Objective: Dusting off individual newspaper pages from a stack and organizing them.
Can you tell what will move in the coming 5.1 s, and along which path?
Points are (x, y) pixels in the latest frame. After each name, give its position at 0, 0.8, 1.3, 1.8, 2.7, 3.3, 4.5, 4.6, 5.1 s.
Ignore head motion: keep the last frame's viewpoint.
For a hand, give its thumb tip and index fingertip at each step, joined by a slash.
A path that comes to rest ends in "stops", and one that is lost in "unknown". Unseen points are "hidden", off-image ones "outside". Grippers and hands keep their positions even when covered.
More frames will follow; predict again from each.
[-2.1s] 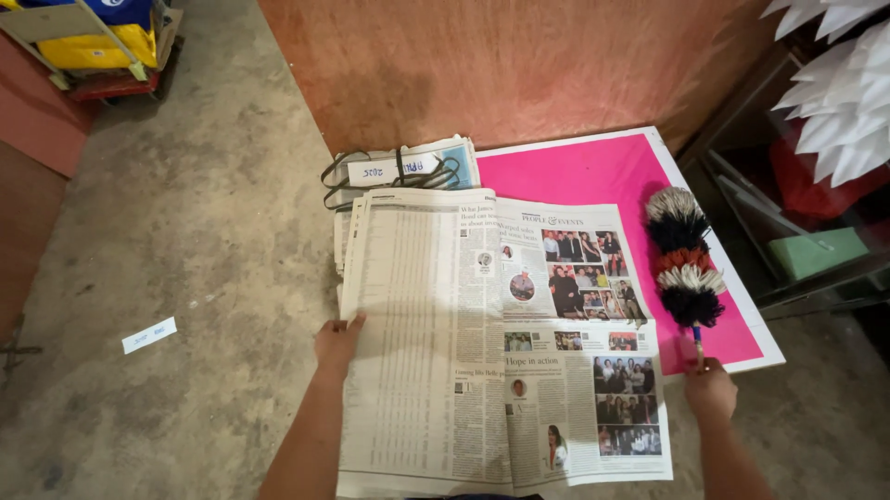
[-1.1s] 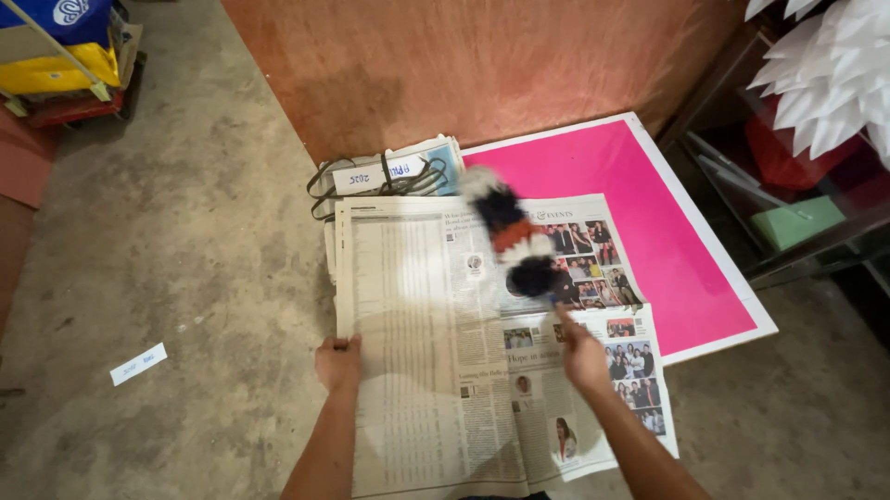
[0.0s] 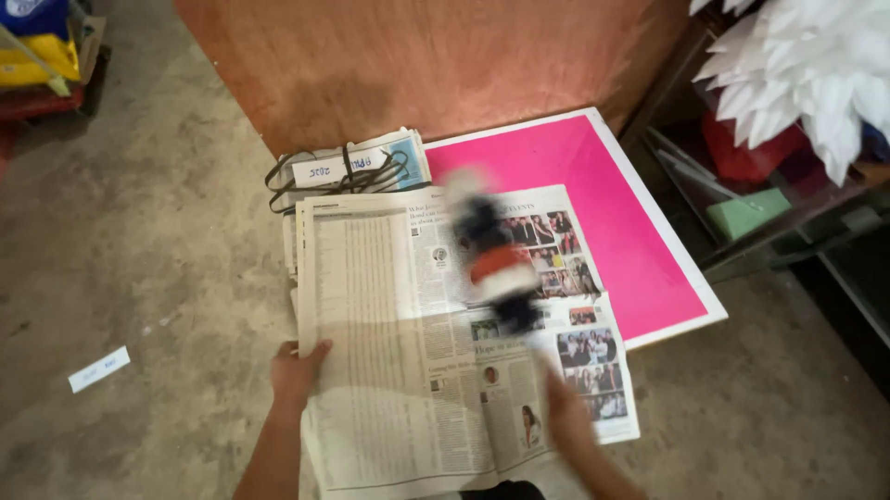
striped feather duster: (501, 271) (351, 479) (525, 406) (626, 366) (646, 416) (624, 295) (635, 235) (651, 236) (651, 236)
open newspaper: (466, 333) (438, 331) (440, 327) (441, 329) (442, 331) (455, 326) (461, 323) (463, 324) (470, 329)
left hand: (325, 345)/(304, 348) (319, 357)/(315, 352) (323, 356)/(314, 352) (329, 351)/(311, 352) (323, 356)/(314, 360) (328, 354)/(316, 357) (318, 350)/(316, 354) (319, 350)/(314, 354) (550, 335)/(551, 334)
right hand: (547, 384)/(541, 355) outside outside/(573, 481) (629, 456)/(633, 424) outside/(649, 497) (625, 384)/(631, 357) (642, 330)/(651, 309) (629, 356)/(643, 349) (640, 368)/(647, 355)

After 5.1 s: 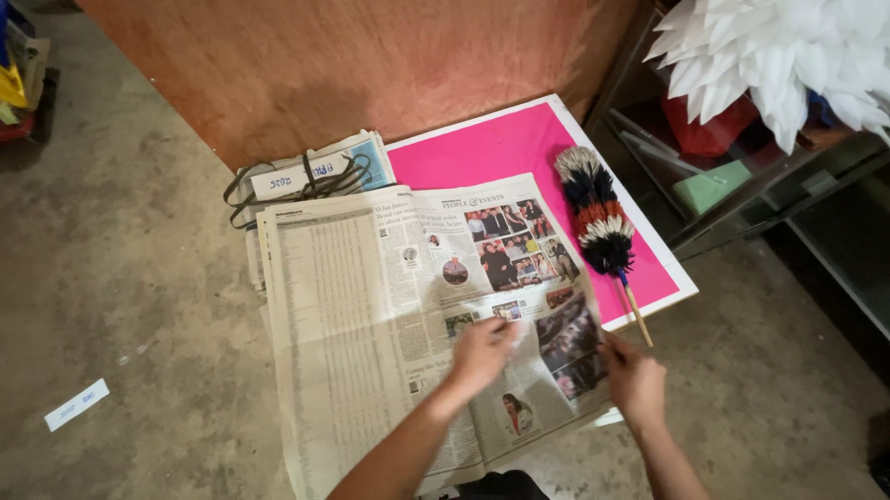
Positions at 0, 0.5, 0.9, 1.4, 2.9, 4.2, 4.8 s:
striped feather duster: (601, 224) (601, 224) (601, 224) (601, 224) (593, 213) (296, 398) (330, 443)
open newspaper: (438, 331) (436, 331) (434, 333) (460, 316) (445, 322) (433, 332) (431, 333)
left hand: (513, 329)/(516, 328) (559, 333)/(556, 330) (541, 319)/(533, 312) (394, 339)/(392, 330) (303, 375)/(289, 376) (278, 363)/(273, 373) (284, 360)/(272, 365)
right hand: (605, 353)/(611, 339) (560, 366)/(569, 367) (573, 350)/(578, 358) (639, 349)/(647, 358) (624, 298)/(628, 304) (418, 474)/(405, 441) outside

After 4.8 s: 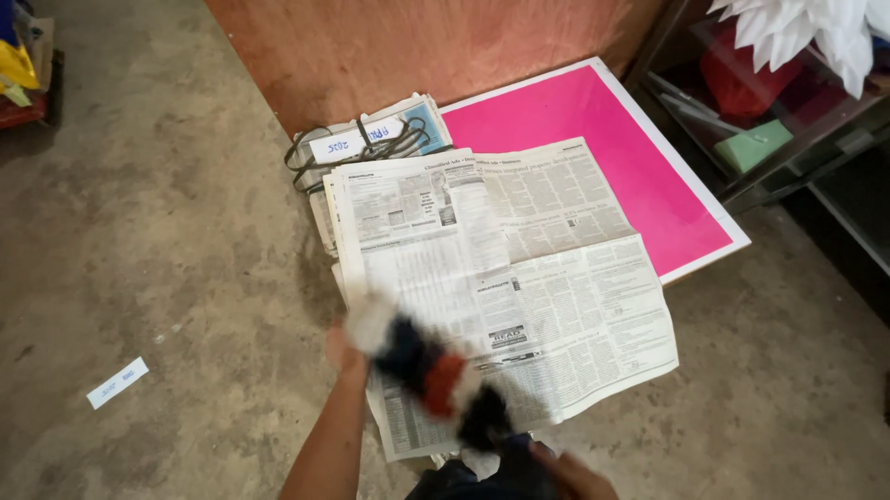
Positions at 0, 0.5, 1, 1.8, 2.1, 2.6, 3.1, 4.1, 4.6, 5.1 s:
striped feather duster: (442, 383) (615, 324) (553, 240) (606, 197) (608, 214) (681, 274) (580, 303) (702, 324) (567, 253) (543, 178)
open newspaper: (503, 289) (497, 287) (495, 289) (504, 292) (505, 292) (509, 285) (504, 275) (494, 265) stops
left hand: (364, 317)/(350, 324) (368, 313)/(348, 324) (365, 311)/(346, 318) (364, 316)/(358, 329) (366, 314)/(358, 327) (370, 305)/(355, 310) (368, 300)/(359, 298) (361, 302)/(348, 308) (368, 314)/(347, 315) (370, 314)/(353, 317)
right hand: (560, 474)/(538, 444) (656, 454)/(649, 423) (610, 338)/(599, 315) (629, 293)/(626, 263) (631, 340)/(632, 312) (683, 386)/(685, 358) (623, 418)/(617, 390) (712, 451)/(714, 422) (619, 351)/(610, 324) (595, 268)/(588, 246)

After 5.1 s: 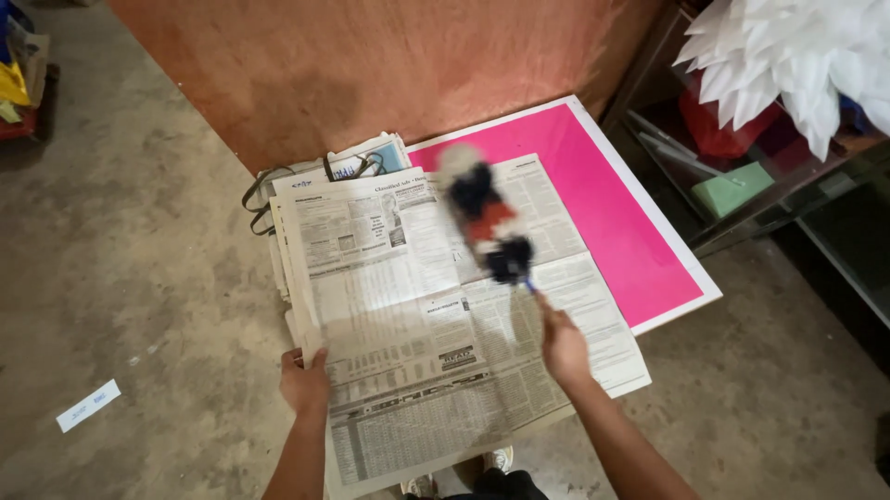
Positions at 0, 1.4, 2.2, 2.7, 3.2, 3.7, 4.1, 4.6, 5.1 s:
striped feather duster: (491, 226) (616, 209) (616, 209) (616, 209) (616, 209) (616, 209) (607, 202) (420, 238) (343, 313)
open newspaper: (456, 306) (467, 309) (472, 307) (479, 306) (469, 302) stops
left hand: (322, 352)/(305, 355) (497, 334)/(495, 325) (566, 326)/(559, 325) (486, 337)/(480, 325) (320, 418)/(312, 409) (332, 369)/(330, 380) (337, 373)/(320, 373) (329, 355)/(305, 360) (328, 360)/(308, 362)
right hand: (547, 316)/(543, 292) (637, 347)/(632, 350) (580, 340)/(580, 353) (646, 345)/(645, 346) (642, 340)/(645, 342) (634, 326)/(642, 332) (654, 288)/(660, 282) (517, 322)/(508, 323) (454, 340)/(440, 338)

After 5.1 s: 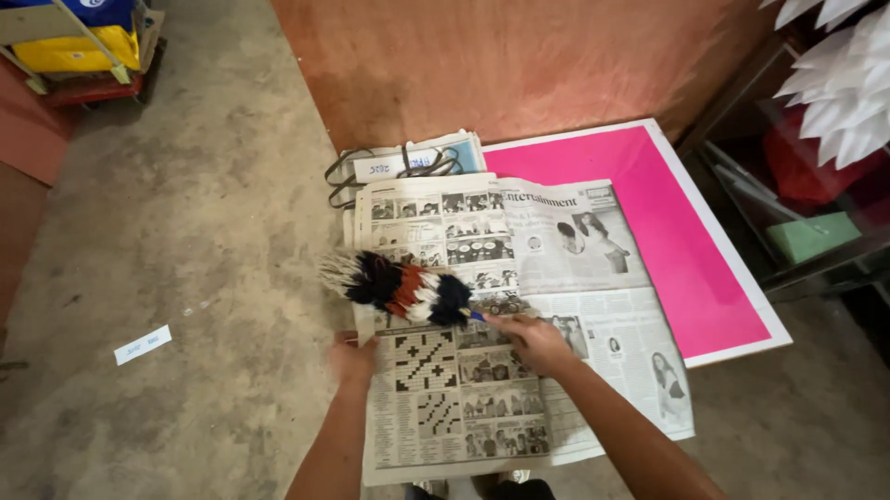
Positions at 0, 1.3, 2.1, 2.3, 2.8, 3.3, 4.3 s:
striped feather duster: (412, 292) (524, 319) (504, 410) (436, 477) (572, 365) (575, 300) (647, 244)
open newspaper: (517, 312) (500, 317) (496, 318) (499, 318) (498, 315) (507, 324) (509, 319)
right hand: (508, 338)/(493, 333) (566, 441)/(567, 411) outside outside outside/(614, 475) (601, 416)/(612, 378) (647, 366)/(651, 335)

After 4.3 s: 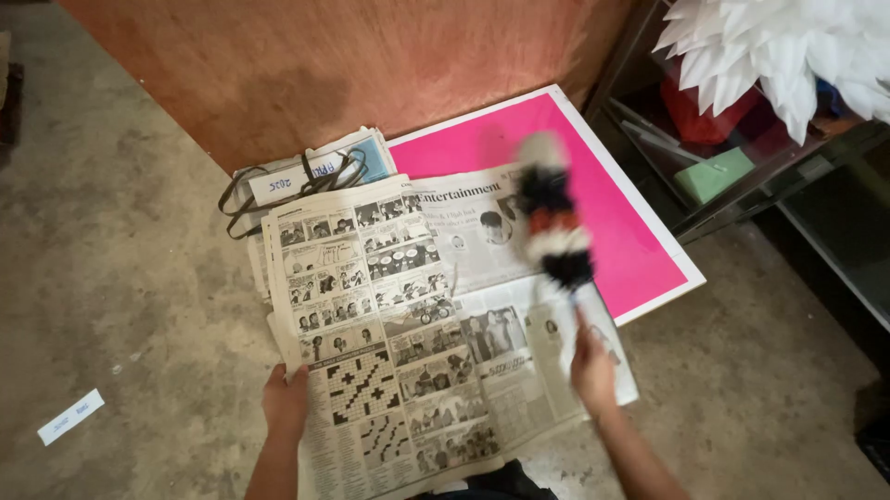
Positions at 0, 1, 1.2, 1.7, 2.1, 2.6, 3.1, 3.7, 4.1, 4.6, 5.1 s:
striped feather duster: (553, 226) (497, 347) (553, 347) (511, 388) (567, 328) (641, 248) (621, 243) stops
open newspaper: (448, 317) (443, 306) (440, 307) (439, 310) (437, 312) (446, 312) (450, 308) (425, 329) (377, 344) (382, 360) (431, 326)
left hand: (303, 370)/(297, 368) (300, 358)/(299, 357) (300, 357)/(297, 354) (296, 359)/(290, 363) (293, 360)/(285, 365) (301, 390)/(275, 374) (314, 408)/(302, 392) (368, 399)/(360, 388) (322, 373)/(342, 371) (316, 392)/(317, 385) (270, 408)/(272, 411)
right hand: (579, 339)/(579, 309) (554, 465)/(549, 432) (597, 468)/(598, 439) outside/(559, 492) unknown

